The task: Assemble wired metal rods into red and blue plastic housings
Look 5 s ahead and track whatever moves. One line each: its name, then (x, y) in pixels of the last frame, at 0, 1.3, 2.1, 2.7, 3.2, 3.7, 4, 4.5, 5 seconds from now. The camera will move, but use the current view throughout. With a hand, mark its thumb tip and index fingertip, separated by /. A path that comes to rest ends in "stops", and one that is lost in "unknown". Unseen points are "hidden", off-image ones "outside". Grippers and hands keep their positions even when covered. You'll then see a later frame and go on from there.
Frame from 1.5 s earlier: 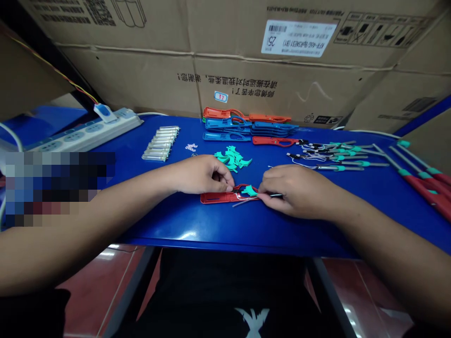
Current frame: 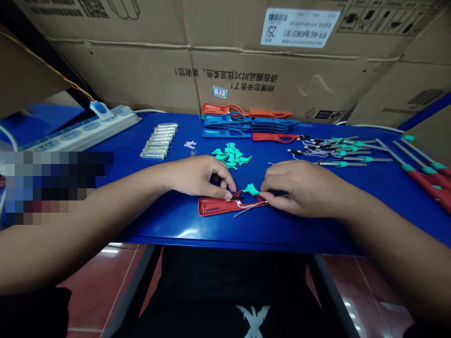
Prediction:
red housing base half: (227, 205) (230, 215) (228, 201) (228, 201) (227, 202) (226, 202) (225, 202) (224, 205) (224, 206)
green plastic trigger: (251, 190) (253, 203) (249, 198) (249, 197) (243, 198) stops
left hand: (230, 199)/(236, 195) (237, 208)/(225, 205) (236, 196)/(237, 194) (235, 196)/(237, 193) (235, 195)/(243, 189) (233, 193)/(246, 189) (233, 192)/(247, 189) (233, 196)/(248, 191) (232, 196)/(246, 193)
right hand: (265, 194)/(266, 199) (270, 210)/(274, 214) (264, 204)/(267, 208) (268, 201)/(274, 204) (260, 202)/(268, 206) (256, 200)/(259, 204) (256, 198)/(257, 202) (254, 198)/(259, 203) (256, 200)/(261, 205)

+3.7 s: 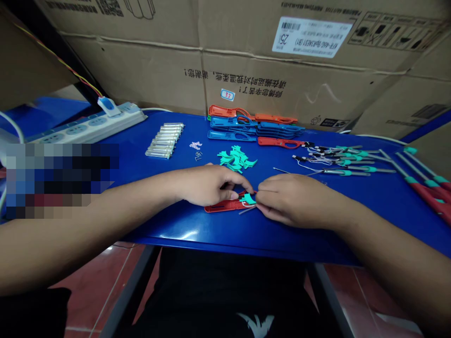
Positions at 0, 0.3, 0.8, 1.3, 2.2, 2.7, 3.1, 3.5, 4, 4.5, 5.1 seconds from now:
red housing base half: (230, 205) (230, 203) (228, 206) (228, 205) (231, 207) (229, 207) (231, 207) (233, 204) (229, 205) (237, 197) (240, 194)
left hand: (238, 196)/(250, 192) (238, 196)/(252, 193) (238, 199)/(253, 195) (238, 199)/(251, 197) (248, 201)/(253, 199) (245, 201)/(251, 200) (246, 202)/(250, 201) (234, 200)/(229, 199) (228, 197)/(225, 200) (237, 191)/(229, 193) (157, 146)/(161, 149)
right hand: (262, 205)/(264, 209) (262, 203)/(262, 207) (260, 202)/(264, 207) (261, 205)/(265, 210) (260, 207)/(257, 207) (270, 207)/(261, 209) (255, 203)/(266, 208) (253, 202)/(249, 206) (252, 201)/(251, 208) (268, 190)/(257, 189) (272, 173)/(268, 177)

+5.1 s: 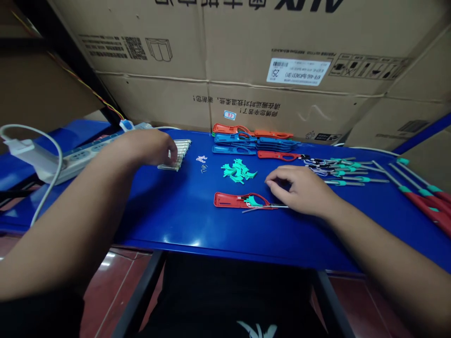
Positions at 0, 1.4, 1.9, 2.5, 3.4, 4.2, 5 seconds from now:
clear fuel tank: (168, 167) (186, 197) (186, 197) (184, 198) (241, 185) (247, 186) (249, 195)
small pink lever: hidden hidden (238, 177) (256, 174) (257, 183) (255, 186) (255, 195)
left hand: (168, 161)/(171, 163) (189, 166)/(184, 163) (236, 181)/(235, 183) (203, 198)/(194, 187) (248, 190)/(254, 185) (249, 188)/(254, 185) (246, 194)/(250, 197)
right hand: (270, 184)/(267, 187) (266, 191)/(261, 193) (247, 191)/(247, 185) (263, 178)/(259, 177) (261, 183)/(262, 185) (263, 184)/(260, 188) (262, 191)/(259, 198)

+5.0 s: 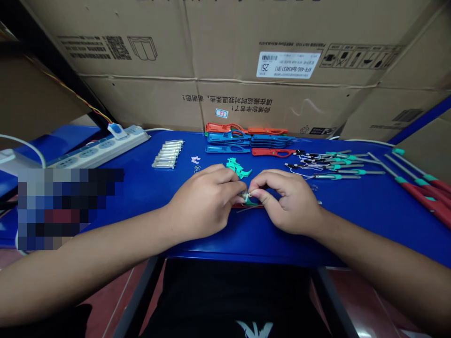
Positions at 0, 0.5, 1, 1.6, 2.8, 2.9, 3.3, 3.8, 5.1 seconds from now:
clear fuel tank: (242, 195) (240, 192) (224, 189) (226, 199) (229, 198) (229, 198) (230, 197) (233, 200) (223, 201)
small pink lever: (248, 194) (246, 191) (233, 189) (237, 198) (239, 197) (239, 197) (240, 196) (240, 200) hidden
left hand: (239, 194)/(244, 197) (242, 193)/(243, 192) (230, 192)/(231, 191) (229, 203)/(232, 205) (235, 202)/(236, 204) (237, 201)/(237, 205) (237, 201)/(238, 203) (239, 205)/(240, 205) (227, 190)/(224, 192)
right hand: (255, 191)/(252, 197) (254, 184)/(252, 189) (242, 207)/(241, 209) (245, 199)/(242, 203) (246, 199)/(243, 202) (246, 197)/(243, 201) (246, 198)/(245, 200) (245, 200)/(242, 204) (245, 198)/(239, 200)

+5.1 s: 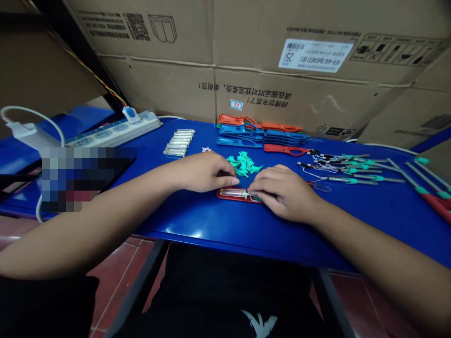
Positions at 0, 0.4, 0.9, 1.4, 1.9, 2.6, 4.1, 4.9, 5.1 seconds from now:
red housing base half: (238, 196) (238, 196) (238, 196) (248, 192) (255, 194) stops
wired metal rod with green slider: hidden hidden hidden (291, 198) hidden hidden (311, 205) hidden hidden
red housing cover half: (285, 149) (285, 149) (285, 149) (285, 149) (285, 149) (285, 149) (281, 149) (252, 179) (251, 186)
left hand: (238, 182)/(233, 185) (242, 194)/(236, 192) (241, 196)/(235, 192) (243, 190)/(239, 185) (248, 196)/(248, 196) (247, 196)/(250, 197) (245, 159)/(239, 163) (248, 189)/(249, 176) (246, 195)/(248, 184)
right hand: (255, 192)/(249, 194) (250, 192)/(245, 194) (254, 201)/(246, 198) (284, 188)/(283, 190) (270, 200)/(269, 202) (269, 199)/(269, 202) (292, 154)/(292, 155) (262, 191)/(253, 171) (259, 198)/(251, 182)

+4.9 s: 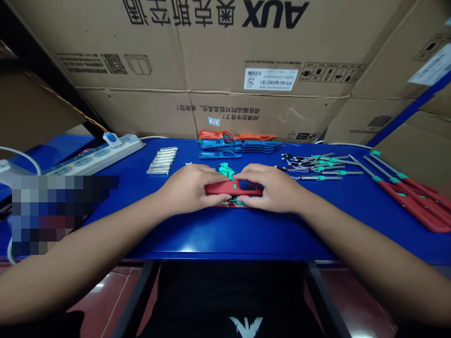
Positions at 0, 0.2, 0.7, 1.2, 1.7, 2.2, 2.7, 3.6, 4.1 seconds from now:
red housing base half: (231, 204) (231, 204) (229, 204) (228, 205) (228, 207) (229, 206) (229, 203) (234, 193) (237, 189)
red housing cover half: (233, 188) (233, 195) (231, 200) (231, 200) (231, 202) (231, 201) (230, 200) (234, 189) (236, 187)
left hand: (229, 198)/(230, 186) (228, 204)/(230, 193) (222, 212)/(228, 197) (222, 211)/(231, 196) (224, 198)/(227, 201) (222, 198)/(226, 200) (230, 215)/(225, 200) (233, 197)/(224, 199) (232, 195)/(221, 198)
right hand: (242, 198)/(232, 181) (240, 205)/(232, 191) (240, 211)/(232, 196) (238, 211)/(231, 196) (238, 212)/(231, 198) (261, 199)/(262, 194) (274, 203)/(275, 199) (253, 188)/(247, 186) (249, 189)/(242, 185)

